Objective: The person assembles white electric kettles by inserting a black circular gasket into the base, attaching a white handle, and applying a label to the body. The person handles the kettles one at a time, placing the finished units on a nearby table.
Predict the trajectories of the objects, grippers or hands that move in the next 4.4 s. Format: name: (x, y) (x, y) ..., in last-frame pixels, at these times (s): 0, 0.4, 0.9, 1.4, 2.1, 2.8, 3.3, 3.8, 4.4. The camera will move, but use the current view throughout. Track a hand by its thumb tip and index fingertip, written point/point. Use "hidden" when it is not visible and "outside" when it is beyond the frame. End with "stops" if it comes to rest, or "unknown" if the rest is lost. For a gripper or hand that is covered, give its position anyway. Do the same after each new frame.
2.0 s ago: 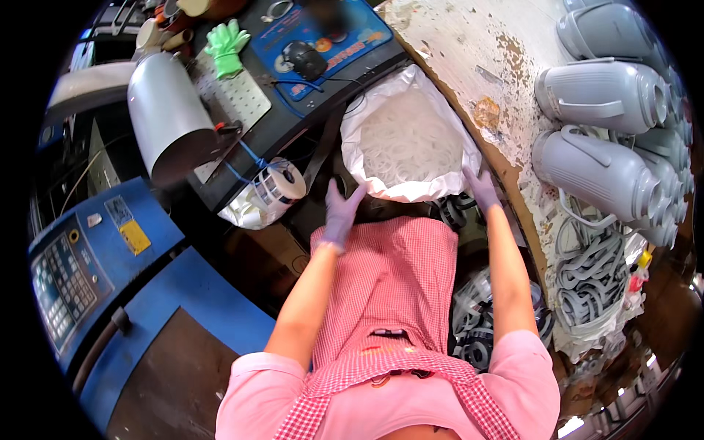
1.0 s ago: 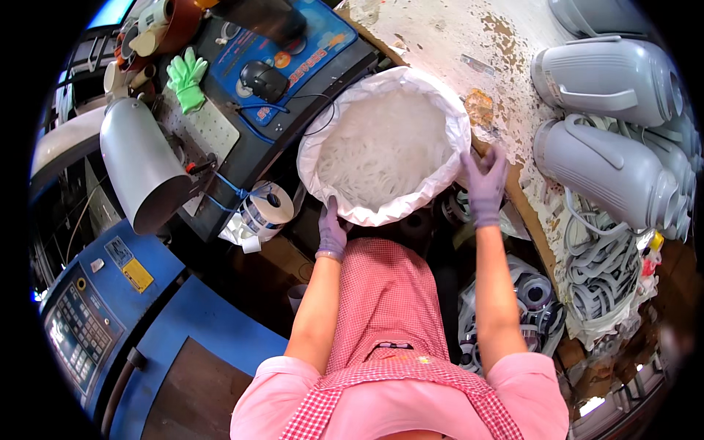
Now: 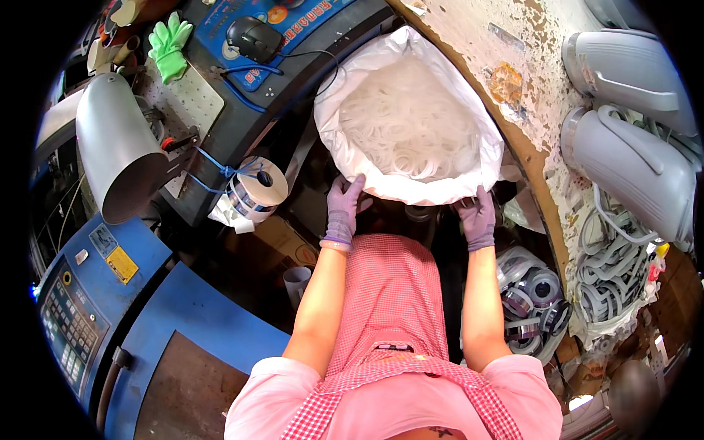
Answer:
white woven sack of translucent gaskets: (408, 121) (393, 121) (390, 133) (393, 139) (391, 149) (388, 145) (401, 135) (397, 114) (399, 125)
left hand: (358, 177)/(357, 173) (349, 181)/(346, 168) (335, 185)/(333, 185) (402, 106)/(410, 84) (339, 177)/(300, 161) (320, 141)/(328, 130) (335, 161)/(336, 159) (319, 154)/(334, 144) (387, 174)/(392, 173)
right hand: (482, 189)/(474, 180) (464, 175)/(450, 162) (479, 162)/(490, 153) (457, 154)/(456, 141) (477, 153)/(485, 140) (361, 73)/(374, 72) (465, 166)/(457, 161) (490, 164)/(477, 159) (454, 188)/(473, 178)

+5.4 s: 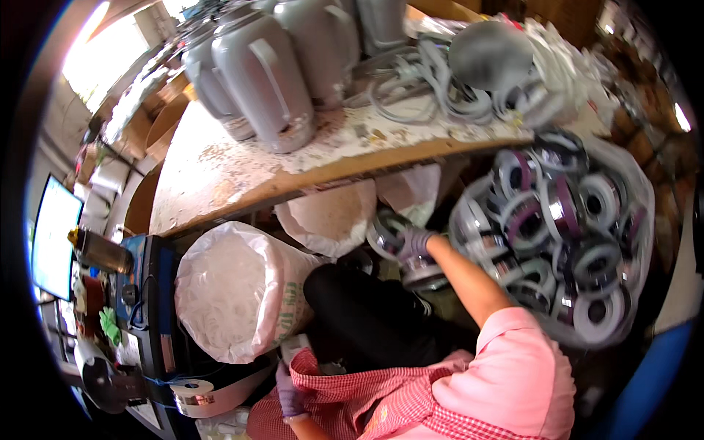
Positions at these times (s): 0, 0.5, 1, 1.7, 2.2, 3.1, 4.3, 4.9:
pair of round bases with chrome bands: (405, 251) (626, 176) (625, 206) (581, 155) hidden hidden hidden hidden
round base with chrome band: hidden hidden hidden hidden (332, 279) hidden (335, 134) (337, 131)
round base with chrome band: (392, 323) (392, 323) (392, 323) (392, 323) (392, 323) hidden (414, 109) (404, 115)
translucent gasket rings: hidden hidden hidden hidden hidden hidden (284, 354) (110, 236)
left hand: (304, 366)/(296, 355) (308, 389)/(291, 357) (298, 372)/(282, 351) (269, 367)/(267, 346) (400, 367)/(399, 355) (349, 345)/(344, 344) (310, 391)/(309, 382) (249, 439)/(241, 412)
right hand: (400, 262)/(397, 248) (626, 179)/(626, 162) (627, 195)/(644, 171) (581, 170)/(592, 125) (375, 276)/(356, 269) (371, 280)/(372, 271) (333, 119)/(345, 90) (119, 208)/(111, 193)

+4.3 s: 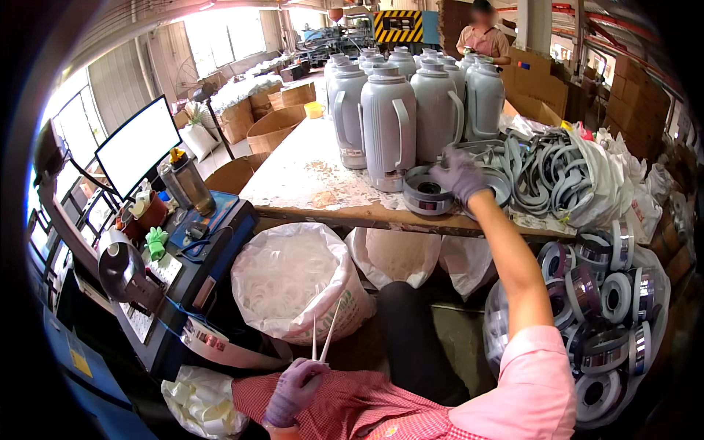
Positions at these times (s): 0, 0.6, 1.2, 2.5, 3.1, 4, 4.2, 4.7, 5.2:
white kettle body: hidden hidden outside outside outside outside outside outside (267, 364)
black smartphone: hidden hidden hidden hidden (405, 419) (309, 230) (297, 239) (292, 234) (291, 242)
translucent gasket rings: (322, 335) (243, 169) hidden hidden hidden hidden hidden hidden hidden
left hand: (326, 376)/(330, 369) (248, 386)/(252, 364) outside (369, 391)/(370, 384) (389, 385)/(386, 385) outside outside outside outside/(269, 432)
right hand: (433, 178)/(446, 161) (269, 155)/(267, 142) (365, 404)/(368, 397) (414, 399)/(403, 398) (413, 399)/(401, 393) (342, 242)/(329, 242) (331, 248)/(324, 250) (313, 259)/(293, 251) (315, 334)/(291, 332)

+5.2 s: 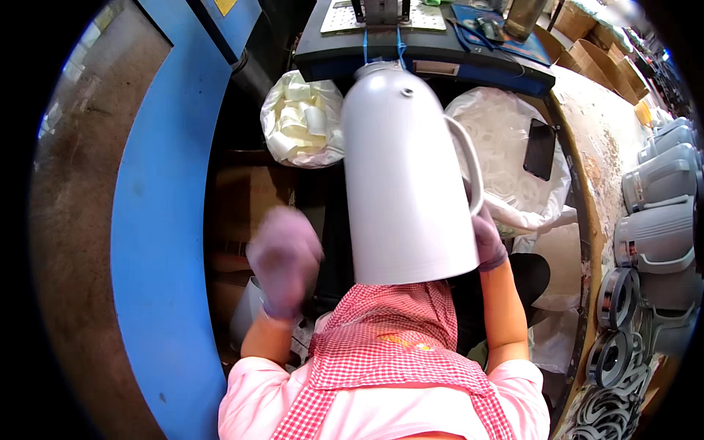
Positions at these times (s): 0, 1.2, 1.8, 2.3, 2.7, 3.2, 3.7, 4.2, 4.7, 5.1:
white kettle body: (407, 181) (426, 231) (367, 181) (379, 215) (392, 234) (412, 285) (407, 256) (413, 197) (417, 197) (394, 182)
translucent gasket ring: hidden hidden hidden (525, 142) (445, 244) (518, 259) (501, 261) (428, 221) (423, 231) (408, 210)
left hand: (312, 256)/(321, 232) (448, 221)/(461, 177) (380, 233)/(363, 167) (412, 268)/(416, 218) (421, 285)/(441, 240) (425, 310)/(441, 264) (423, 283)/(426, 231) (441, 238)/(442, 190) (433, 249)/(434, 193) (410, 235)/(405, 174)
right hand: (464, 222)/(451, 188) (667, 191)/(667, 184) (466, 140)/(472, 132) (527, 138)/(528, 134) (457, 249)/(447, 230) (502, 282)/(503, 273) (483, 280)/(487, 270) (434, 234)/(425, 223) (432, 261)/(427, 239) (412, 263)/(414, 214)

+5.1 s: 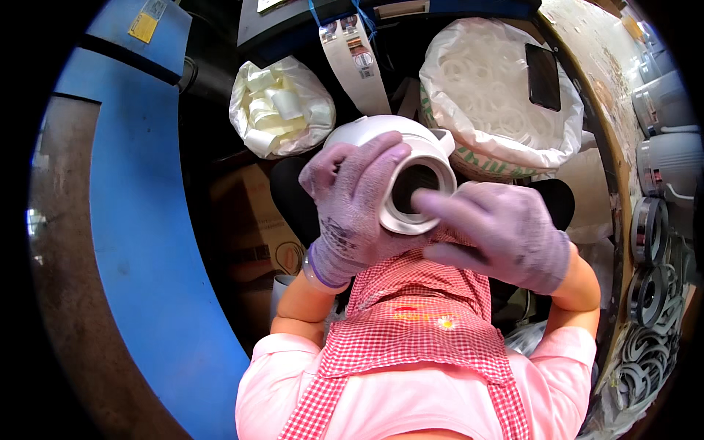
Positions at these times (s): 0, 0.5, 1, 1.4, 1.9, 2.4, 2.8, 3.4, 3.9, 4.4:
white kettle body: (394, 170) (388, 187) (434, 134) (437, 127) (431, 140) (431, 146) (431, 147) (436, 144) (393, 149) hidden
translucent gasket ring: (419, 189) (389, 200) hidden hidden hidden hidden hidden hidden hidden hidden
barcode label sticker: hidden hidden hidden hidden (523, 33) (455, 78) (450, 74) (470, 93) hidden hidden
left hand: (428, 214)/(404, 148) (419, 237)/(358, 165) (411, 224)/(366, 189) (418, 231)/(373, 190) (425, 231)/(379, 180) (425, 231)/(391, 193) (424, 230)/(391, 195) (416, 231)/(390, 195) (201, 85)/(259, 63) outside
right hand: (438, 255)/(428, 199) (506, 243)/(464, 182) (450, 47)/(442, 18) (364, 49)/(354, 35) (545, 40)/(549, 44) (483, 76)/(485, 84) (479, 74)/(481, 82) (468, 49)/(477, 55) (538, 143)/(520, 126) outside

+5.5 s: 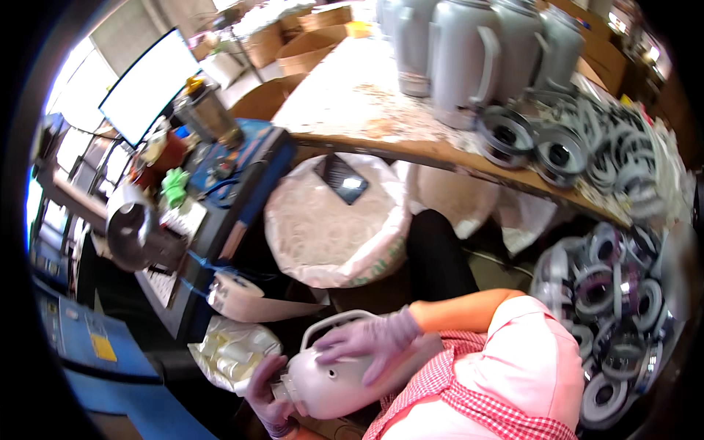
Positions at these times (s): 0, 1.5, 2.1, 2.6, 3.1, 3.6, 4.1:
white kettle body: (352, 372) (359, 314) (329, 305) (394, 360) (403, 296) (399, 309) (375, 359)
round base with chrome band: (561, 156) (428, 252) (432, 239) (461, 329) (430, 282) hidden hidden
white U-shaped carry handle: hidden hidden hidden hidden (559, 118) (387, 235) (330, 254)
left hand: (283, 399)/(266, 359) (308, 367)/(291, 354) (241, 381)/(219, 349) outside/(281, 376) (367, 351)/(311, 305) (420, 332)/(393, 308) (394, 391)/(323, 387)
right hand: (371, 377)/(320, 349) (451, 300)/(443, 244) (455, 303)/(424, 246) (418, 298)/(433, 306) (571, 143)/(570, 135) (438, 331)/(421, 318) (377, 260)/(371, 274)

